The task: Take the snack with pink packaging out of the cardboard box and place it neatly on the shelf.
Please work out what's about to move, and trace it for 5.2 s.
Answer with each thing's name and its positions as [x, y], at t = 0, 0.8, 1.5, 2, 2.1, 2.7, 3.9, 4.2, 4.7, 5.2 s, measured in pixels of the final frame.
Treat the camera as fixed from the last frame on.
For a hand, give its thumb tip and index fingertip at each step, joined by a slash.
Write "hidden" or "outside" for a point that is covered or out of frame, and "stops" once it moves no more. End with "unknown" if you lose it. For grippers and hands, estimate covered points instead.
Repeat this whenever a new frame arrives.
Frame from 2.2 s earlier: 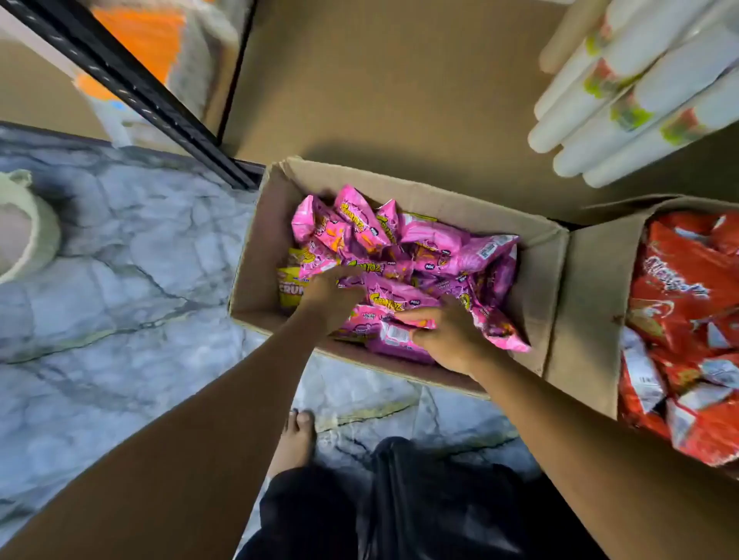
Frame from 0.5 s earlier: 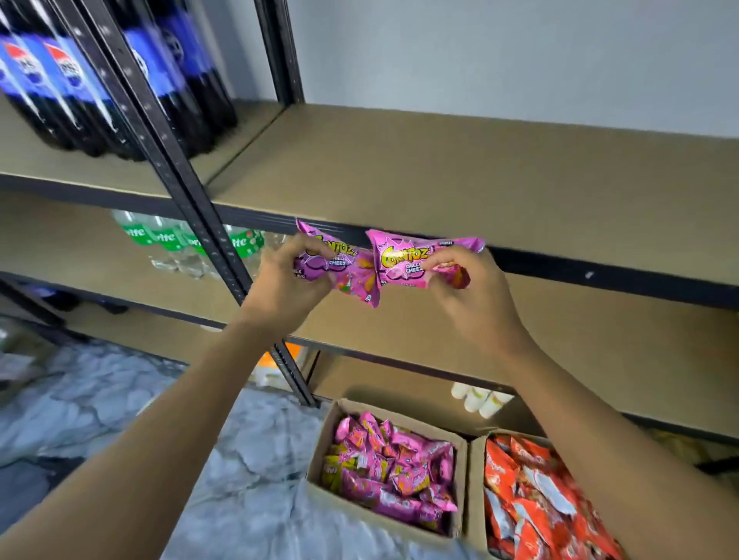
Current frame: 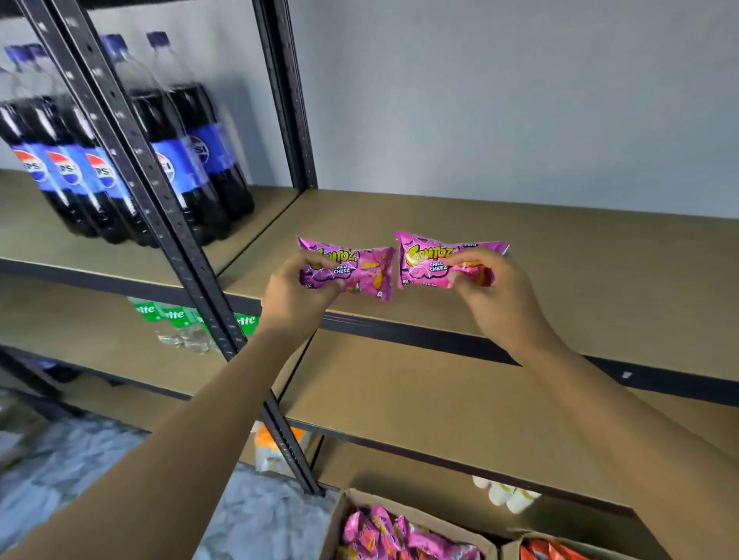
pink Corntoz snack packet: [346, 269] [349, 201] [351, 183] stops
pink Corntoz snack packet: [448, 261] [410, 200] [404, 181] stops
left hand: [344, 283]/[335, 268] [349, 204]/[333, 202] [352, 184]/[336, 181] [350, 184]/[335, 180] [350, 184]/[337, 180] [354, 212]/[347, 207] [374, 547]/[372, 537] outside outside outside
right hand: [452, 272]/[443, 263] [411, 206]/[403, 195] [411, 186]/[403, 181] [418, 186]/[407, 181] [417, 184]/[406, 181] [402, 204]/[403, 194] [426, 558]/[426, 550] outside outside outside

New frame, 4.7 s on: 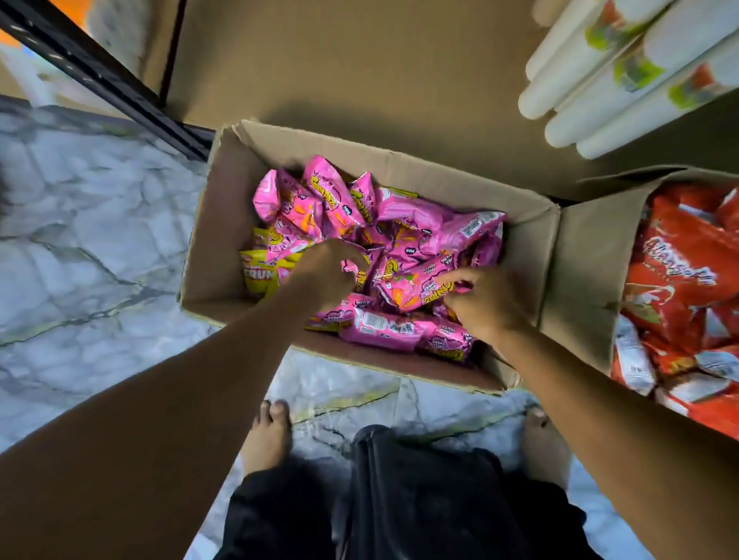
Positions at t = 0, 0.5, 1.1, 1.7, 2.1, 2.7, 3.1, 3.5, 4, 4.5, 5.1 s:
left hand: [347, 274]/[365, 269] [349, 285]/[366, 279] [345, 266]/[356, 255] unknown
right hand: [454, 296]/[438, 281] [417, 304]/[407, 296] [411, 281]/[403, 253] unknown

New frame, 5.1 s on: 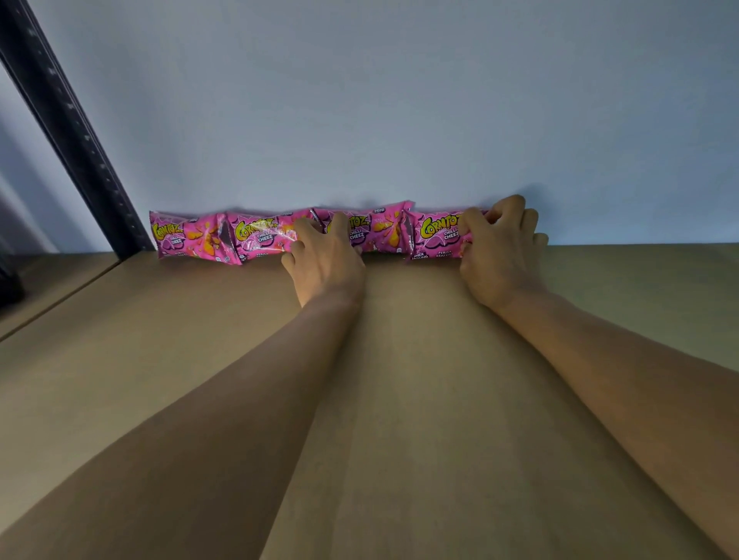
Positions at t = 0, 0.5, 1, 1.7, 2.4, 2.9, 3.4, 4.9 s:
left hand: [352, 245]/[340, 229] [356, 261]/[341, 246] [249, 489]/[236, 462] outside outside outside outside unknown
right hand: [484, 253]/[471, 232] [469, 278]/[467, 257] [283, 516]/[279, 441] outside outside outside outside outside

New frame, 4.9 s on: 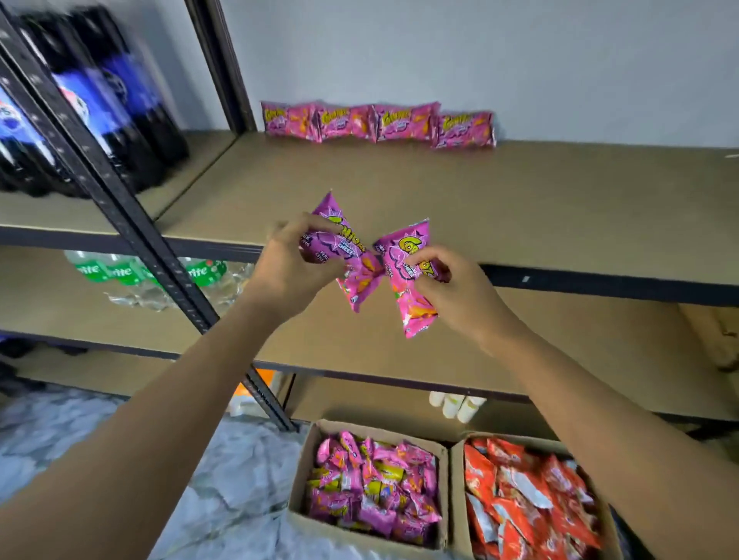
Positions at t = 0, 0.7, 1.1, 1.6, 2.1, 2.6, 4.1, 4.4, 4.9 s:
pink Corntoz snack packet: [342, 251] [452, 167] [466, 143] [465, 140] [464, 143] [360, 154] [286, 128] stops
pink Corntoz snack packet: [409, 275] [538, 154] [540, 138] [523, 126] [529, 125] stops
left hand: [349, 265]/[346, 229] [454, 176]/[438, 168] [466, 150]/[454, 142] [463, 144]/[453, 138] [464, 148]/[454, 141] [360, 161]/[346, 155] [293, 131]/[276, 137] [286, 133]/[269, 133] [280, 136]/[257, 130]
right hand: [420, 278]/[406, 263] [558, 160]/[532, 154] [554, 142]/[529, 138] [529, 130]/[512, 126] [539, 131]/[520, 121] [413, 153]/[405, 145] [327, 159]/[335, 156] stops

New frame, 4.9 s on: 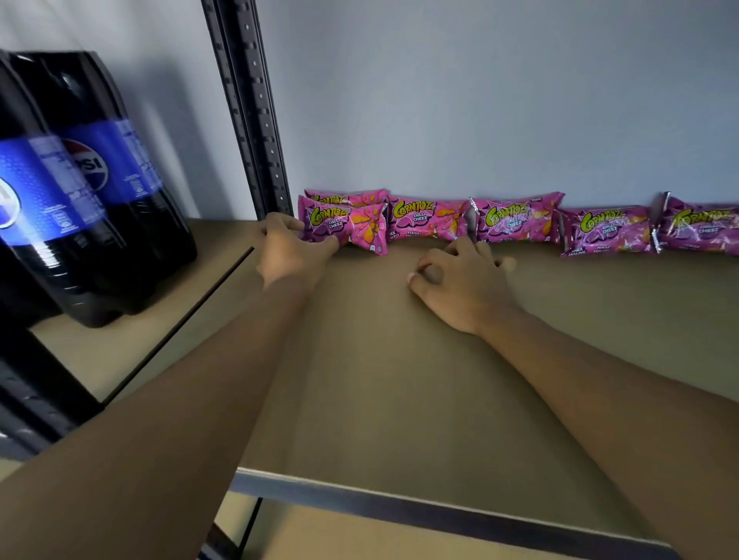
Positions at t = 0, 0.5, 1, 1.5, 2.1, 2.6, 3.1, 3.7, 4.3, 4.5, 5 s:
left hand: [339, 236]/[303, 228] [374, 306]/[347, 297] outside outside outside outside outside outside outside outside unknown
right hand: [412, 271]/[419, 265] [437, 332]/[433, 314] outside outside outside outside outside outside outside outside outside

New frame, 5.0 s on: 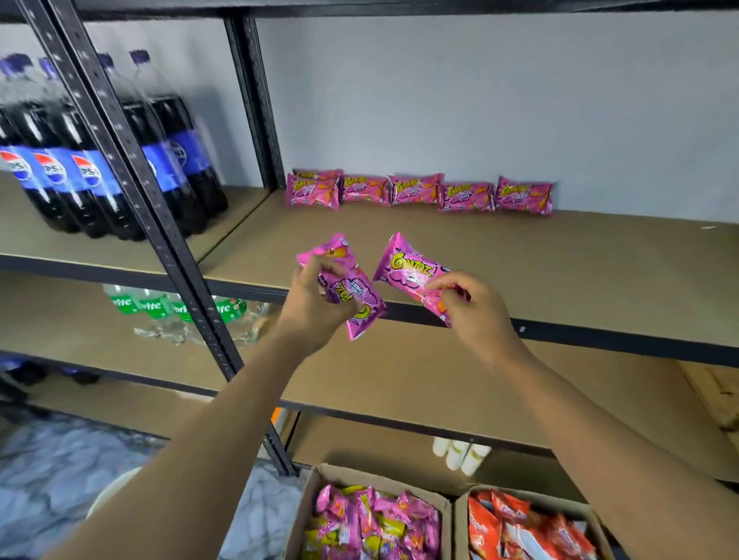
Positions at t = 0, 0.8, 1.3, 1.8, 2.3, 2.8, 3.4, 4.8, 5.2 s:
pink Corntoz snack packet: [343, 286] [374, 232] [366, 202] [370, 195] [368, 193] [367, 194] [364, 194] hidden hidden
pink Corntoz snack packet: [417, 276] [446, 240] [420, 206] [419, 196] [417, 196] [417, 195] [413, 198] hidden hidden
left hand: [361, 304]/[347, 275] [372, 259]/[378, 238] [351, 216]/[368, 206] [358, 202]/[365, 196] [359, 203]/[365, 184] [360, 203]/[363, 191] [359, 217]/[358, 203] [327, 535]/[329, 527] [336, 531]/[335, 524]
right hand: [450, 291]/[424, 291] [457, 247]/[449, 245] [435, 216]/[424, 208] [428, 201]/[418, 195] [428, 203]/[424, 183] [422, 206]/[416, 193] [410, 213]/[409, 203] [372, 514]/[370, 511] [373, 530]/[369, 525]

